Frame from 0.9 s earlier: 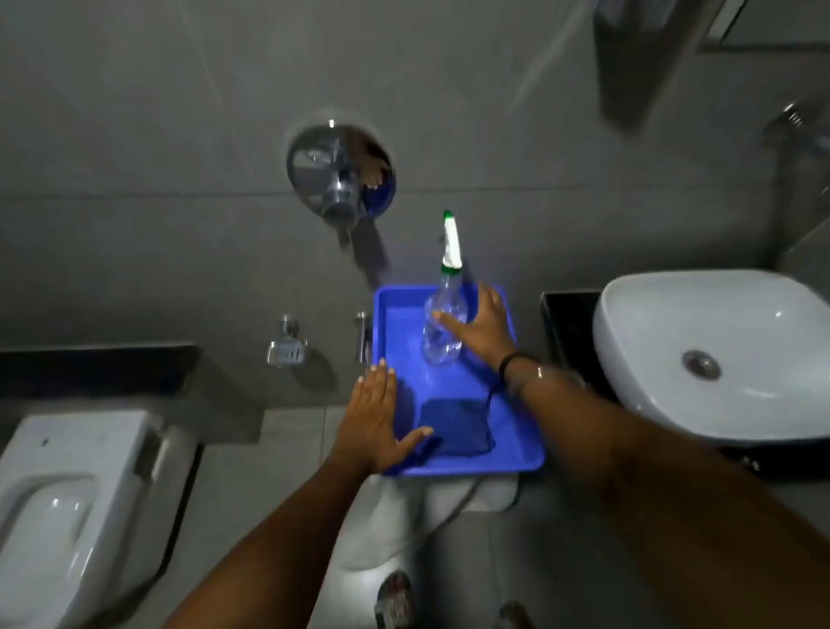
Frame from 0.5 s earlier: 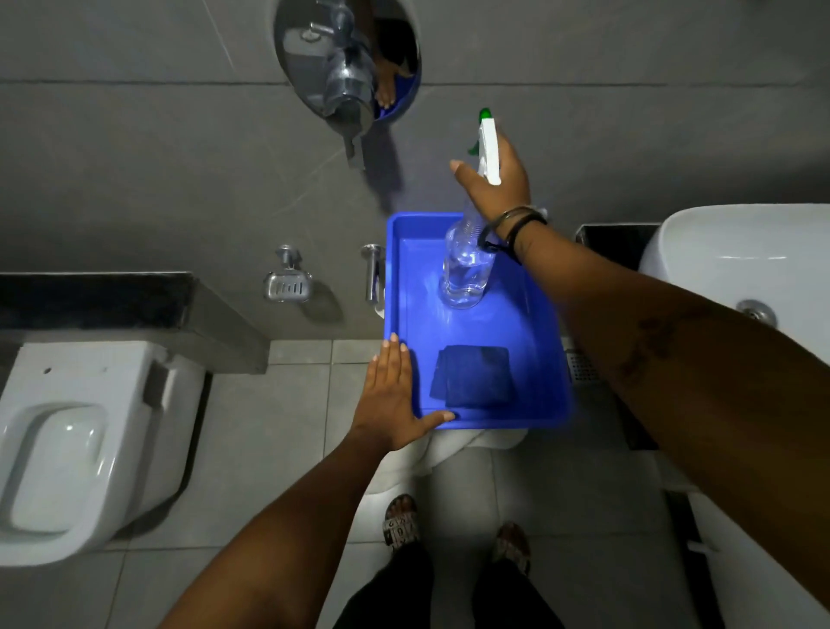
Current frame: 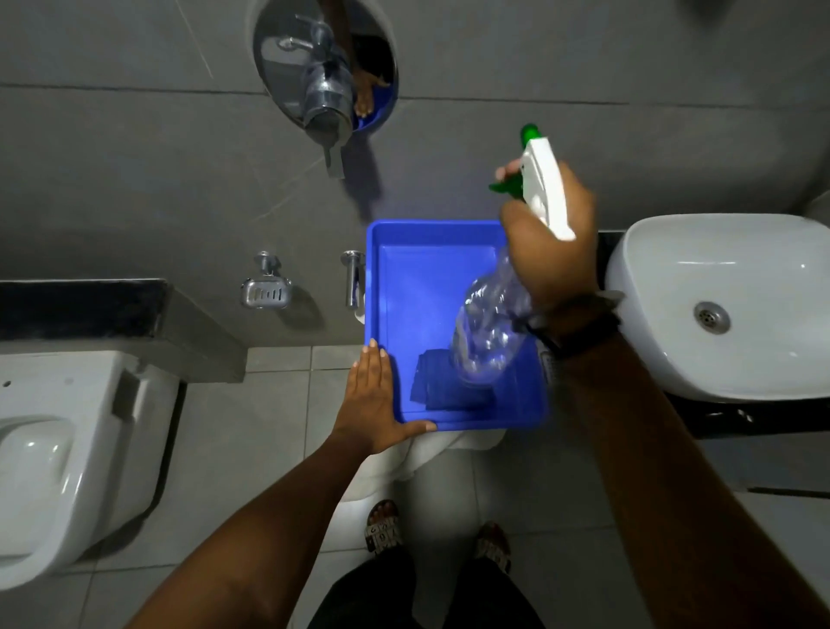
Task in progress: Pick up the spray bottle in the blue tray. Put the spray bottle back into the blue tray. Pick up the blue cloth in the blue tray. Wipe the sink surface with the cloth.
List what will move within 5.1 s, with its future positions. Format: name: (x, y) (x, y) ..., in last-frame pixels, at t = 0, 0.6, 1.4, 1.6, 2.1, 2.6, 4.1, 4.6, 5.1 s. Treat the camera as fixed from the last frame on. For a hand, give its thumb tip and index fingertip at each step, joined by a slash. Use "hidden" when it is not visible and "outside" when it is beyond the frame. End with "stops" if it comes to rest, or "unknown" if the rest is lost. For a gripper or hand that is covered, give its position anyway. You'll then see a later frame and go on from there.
clear spray bottle with white and green trigger: (503, 296) (531, 523) (534, 429) (532, 328) (453, 259) stops
blue cloth: (447, 383) (447, 383) (447, 383) (447, 383) (447, 383) (456, 377) (573, 387) (627, 396) (633, 412)
left hand: (435, 425)/(382, 351) (436, 427)/(384, 352) (436, 425)/(383, 349) (436, 426)/(382, 350) (433, 423)/(379, 345) (441, 369)/(419, 359) (566, 374)/(563, 374) (654, 453)/(636, 406) (685, 508)/(657, 423)
right hand: (508, 219)/(498, 195) (481, 411)/(490, 419) (530, 334)/(523, 305) (541, 232)/(534, 189) (460, 200)/(467, 177) (464, 315)/(481, 299) (608, 381)/(623, 385) (790, 352)/(781, 360) (737, 343)/(736, 339)

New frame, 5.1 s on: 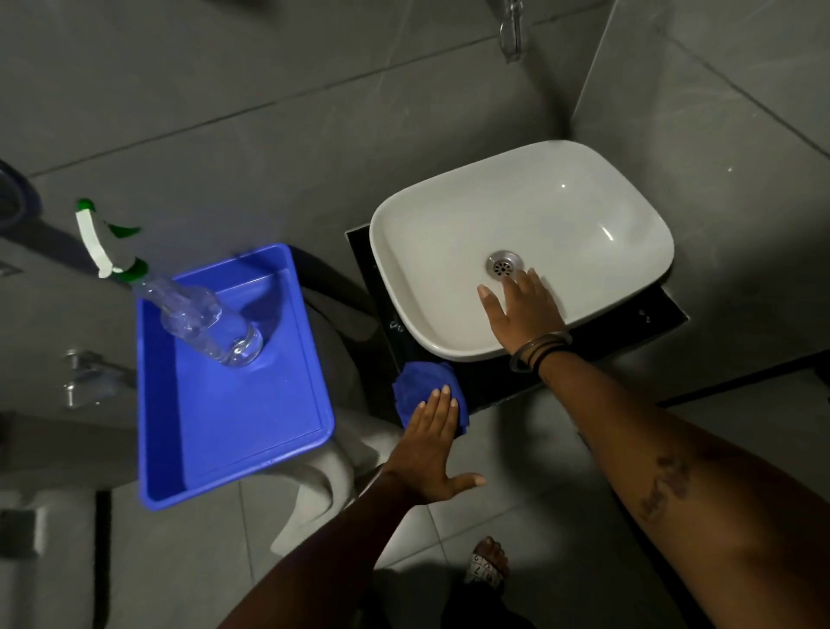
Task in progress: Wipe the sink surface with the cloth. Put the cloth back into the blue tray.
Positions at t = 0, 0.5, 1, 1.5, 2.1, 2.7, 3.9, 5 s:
blue cloth: (428, 393) (428, 388) (363, 285) (353, 244) (430, 383) (421, 380) (546, 365) (268, 428)
left hand: (485, 477)/(454, 396) (481, 454)/(448, 386) (418, 348)/(390, 282) (392, 317)/(377, 246) (483, 478)/(452, 381) (459, 306)/(414, 258) (468, 310)/(413, 269) (247, 418)/(262, 416)
right hand: (482, 293)/(502, 285) (480, 297)/(503, 290) (480, 298)/(504, 289) (482, 298)/(506, 284) (479, 301)/(504, 289) (395, 420)/(419, 366) (495, 396)/(526, 358) (269, 399)/(263, 402)

